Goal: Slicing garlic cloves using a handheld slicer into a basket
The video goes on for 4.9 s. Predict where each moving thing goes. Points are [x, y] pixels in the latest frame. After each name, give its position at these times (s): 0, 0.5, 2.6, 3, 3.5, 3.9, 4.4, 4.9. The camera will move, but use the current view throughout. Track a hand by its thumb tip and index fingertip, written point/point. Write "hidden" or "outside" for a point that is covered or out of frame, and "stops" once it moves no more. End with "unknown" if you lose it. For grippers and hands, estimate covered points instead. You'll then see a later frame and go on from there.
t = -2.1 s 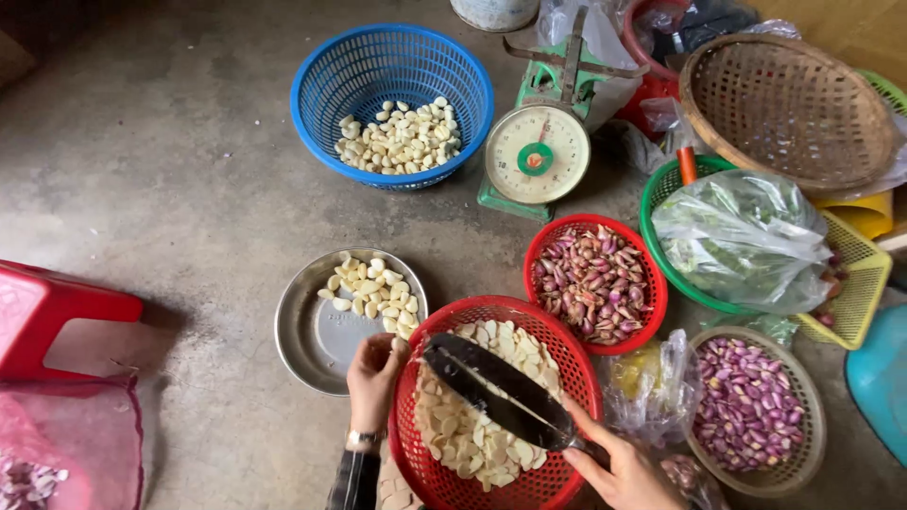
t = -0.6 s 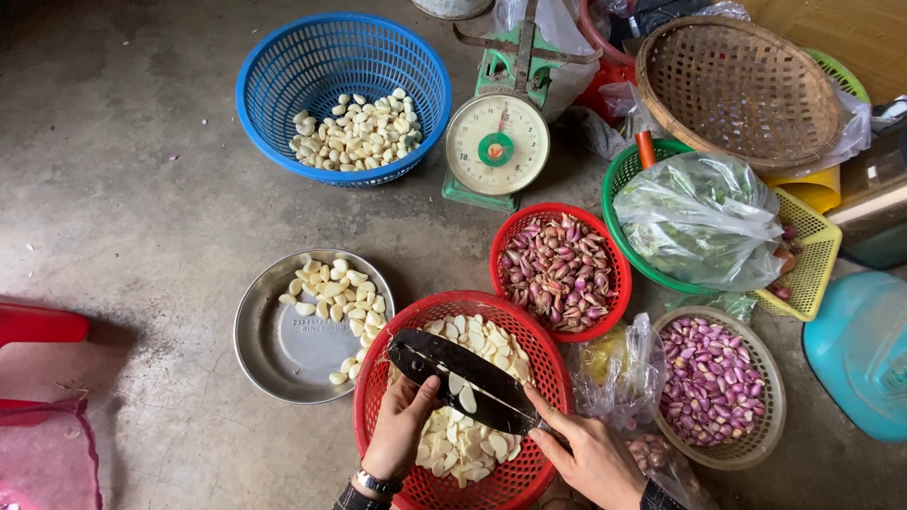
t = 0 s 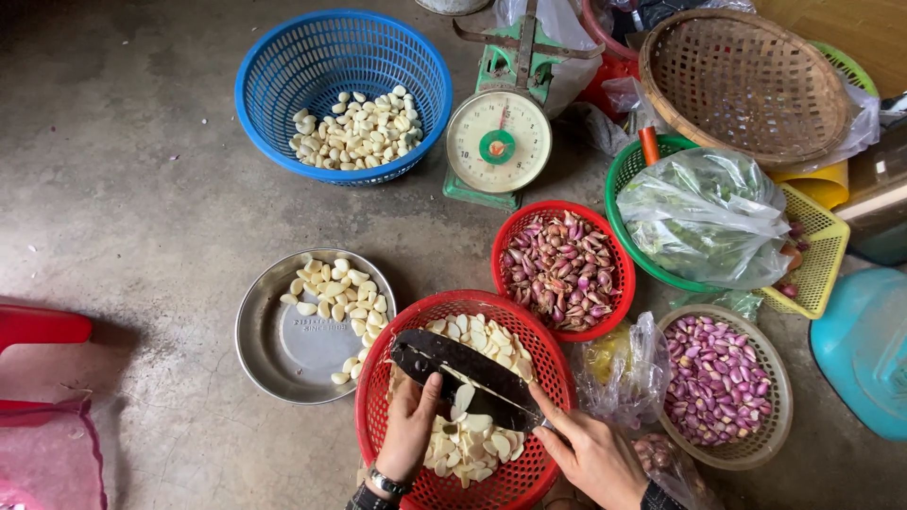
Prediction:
black handheld slicer: [472, 381] [495, 355] [473, 371] [479, 365] [465, 391] [462, 390] [470, 382] [468, 375]
left hand: [440, 379]/[438, 382] [353, 343]/[372, 320] [445, 374]/[452, 359] [440, 373]/[448, 359] [387, 351]/[437, 337] [434, 366]/[442, 357] [441, 378]/[436, 357] [472, 396]/[481, 397]
right hand: [540, 432]/[534, 384] [554, 419]/[559, 376] [537, 427]/[533, 379] [542, 424]/[539, 376] [531, 438]/[527, 390] [530, 437]/[524, 390] [537, 433]/[533, 386] [541, 424]/[541, 384]

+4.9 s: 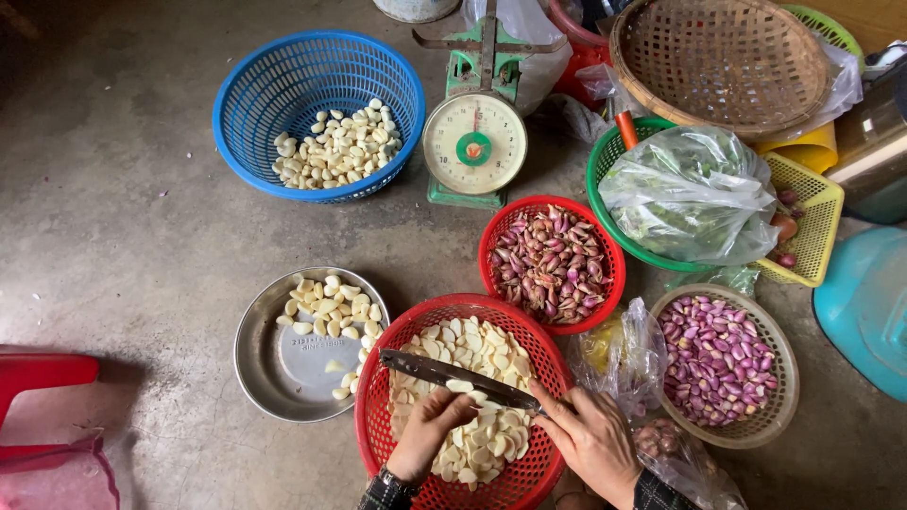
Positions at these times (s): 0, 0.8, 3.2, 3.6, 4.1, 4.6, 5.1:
black handheld slicer: [462, 380] [494, 348] hidden [444, 380] [455, 374] [459, 376] [461, 381]
left hand: [468, 400]/[477, 400] [301, 376]/[299, 364] [377, 372]/[379, 356] [427, 388]/[425, 375] [441, 392]/[439, 389] [433, 379]/[435, 355] [436, 385]/[440, 375]
right hand: [539, 422]/[534, 382] [556, 411]/[558, 375] unknown

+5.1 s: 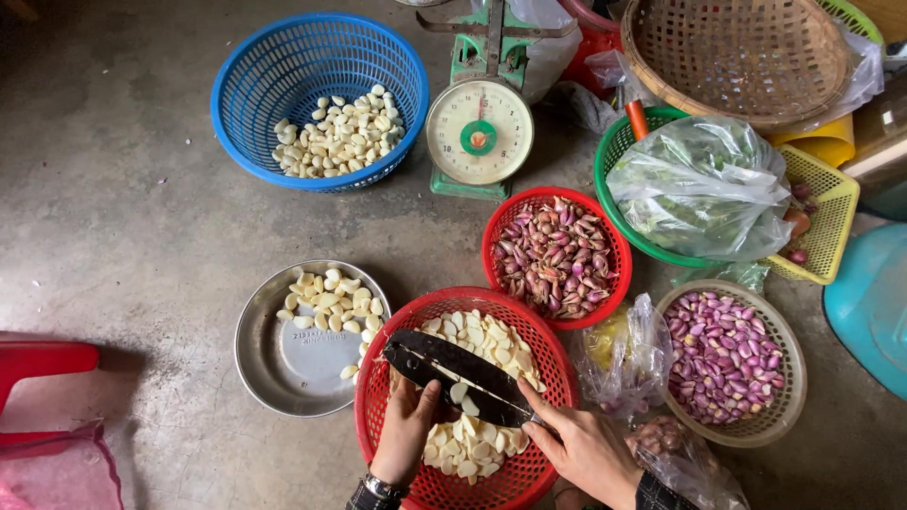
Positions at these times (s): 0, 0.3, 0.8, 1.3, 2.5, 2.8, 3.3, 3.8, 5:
black handheld slicer: [462, 378] [462, 386] [462, 377] [478, 358] [452, 371] [451, 374] [454, 380] [462, 376] [438, 380]
left hand: [437, 382]/[440, 371] [422, 369]/[428, 359] [437, 376]/[449, 367] [356, 365]/[363, 357] [396, 367]/[420, 336] [417, 377]/[427, 365] [422, 379]/[429, 368] [459, 415]/[469, 406] [419, 381]/[417, 372]
right hand: [531, 426]/[520, 378] [532, 429]/[523, 382] [536, 419]/[528, 378] [544, 413]/[543, 365] [519, 423]/[512, 375] [521, 422]/[514, 375] [524, 425]/[518, 378] [539, 418]/[534, 381] [512, 428]/[507, 379]

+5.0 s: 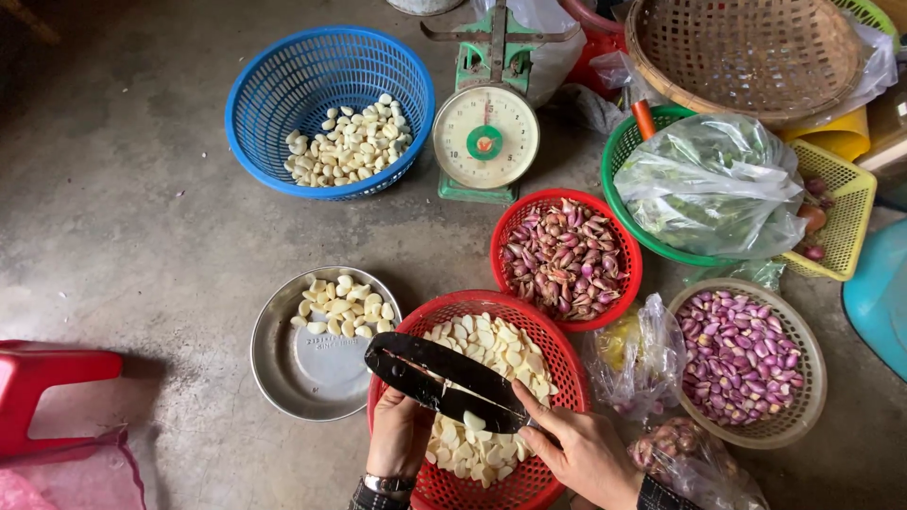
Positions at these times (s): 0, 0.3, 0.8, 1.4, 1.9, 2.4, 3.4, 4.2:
black handheld slicer: [449, 384] [458, 371] [457, 385] [468, 378] [472, 374] [515, 352] [493, 346] [460, 394]
handful of peeled garlic cloves: [325, 299] [325, 299] [325, 299] [325, 299] [325, 299] [325, 296] [308, 380] [325, 391]
left hand: [430, 385]/[429, 376] [451, 397]/[452, 394] [444, 377]/[449, 373] [435, 375]/[444, 364] [440, 378]/[456, 384] [347, 294]/[345, 277] [355, 329]/[352, 306] [446, 394]/[446, 378]
right hand: [524, 431]/[518, 382] [531, 422]/[524, 373] [534, 431]/[525, 383] [539, 425]/[530, 379] [546, 421]/[539, 377] [578, 411]/[577, 363] [552, 404]/[551, 357] [538, 439]/[534, 391]

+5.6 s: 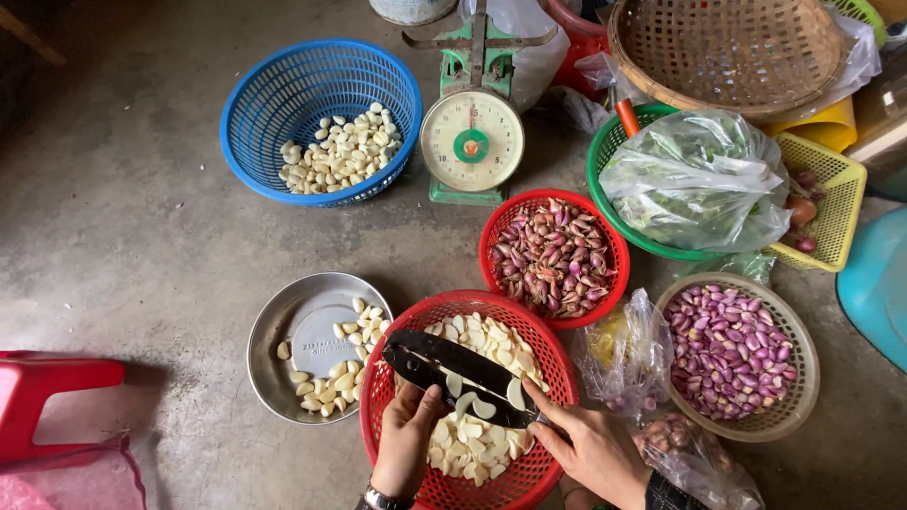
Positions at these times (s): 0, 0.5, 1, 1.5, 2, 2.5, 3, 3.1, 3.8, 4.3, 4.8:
black handheld slicer: [462, 378] [458, 387] [472, 392] [465, 368] [436, 370] [451, 365] [454, 373] [453, 372] [457, 373] [456, 371] [425, 381]
left hand: [437, 388]/[445, 372] [421, 376]/[431, 368] [381, 361]/[382, 365] [352, 333]/[346, 332] [420, 374]/[417, 365] [439, 393]/[438, 387] [431, 381]/[440, 359] [431, 382]/[439, 367] [421, 379]/[447, 405] [288, 359]/[289, 350] [386, 370]/[390, 364]
right hand: [536, 426]/[527, 380] [533, 432]/[524, 384] [561, 415]/[532, 391] [534, 416]/[526, 370] [510, 416]/[504, 368] [519, 414]/[512, 370] [526, 417]/[519, 372] [526, 417]/[519, 370] [532, 416]/[527, 376] [529, 416]/[518, 368] [497, 425]/[488, 375]

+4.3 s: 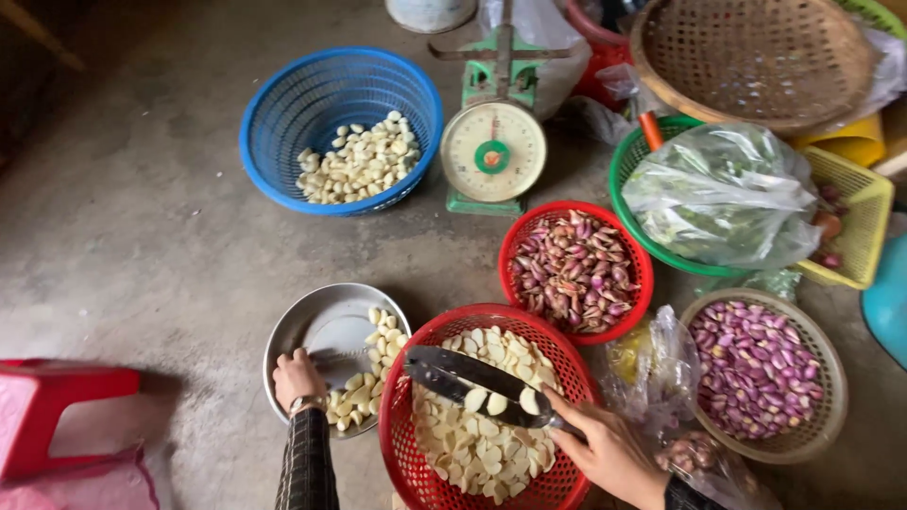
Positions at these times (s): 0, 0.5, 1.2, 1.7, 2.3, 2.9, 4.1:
black handheld slicer: [479, 387] [450, 397] [462, 400] [469, 392] [469, 402] [464, 390] [489, 361]
left hand: [303, 369]/[303, 359] [410, 386]/[415, 380] [444, 405]/[446, 377] [442, 397]/[444, 374] [431, 392]/[437, 386] [486, 415]/[493, 412] [385, 360]/[397, 349]
right hand: [555, 434]/[544, 385] [525, 444]/[515, 393] [537, 442]/[527, 395] [538, 441]/[529, 392] [540, 445]/[530, 395] [546, 428]/[536, 390] [560, 426]/[560, 390]

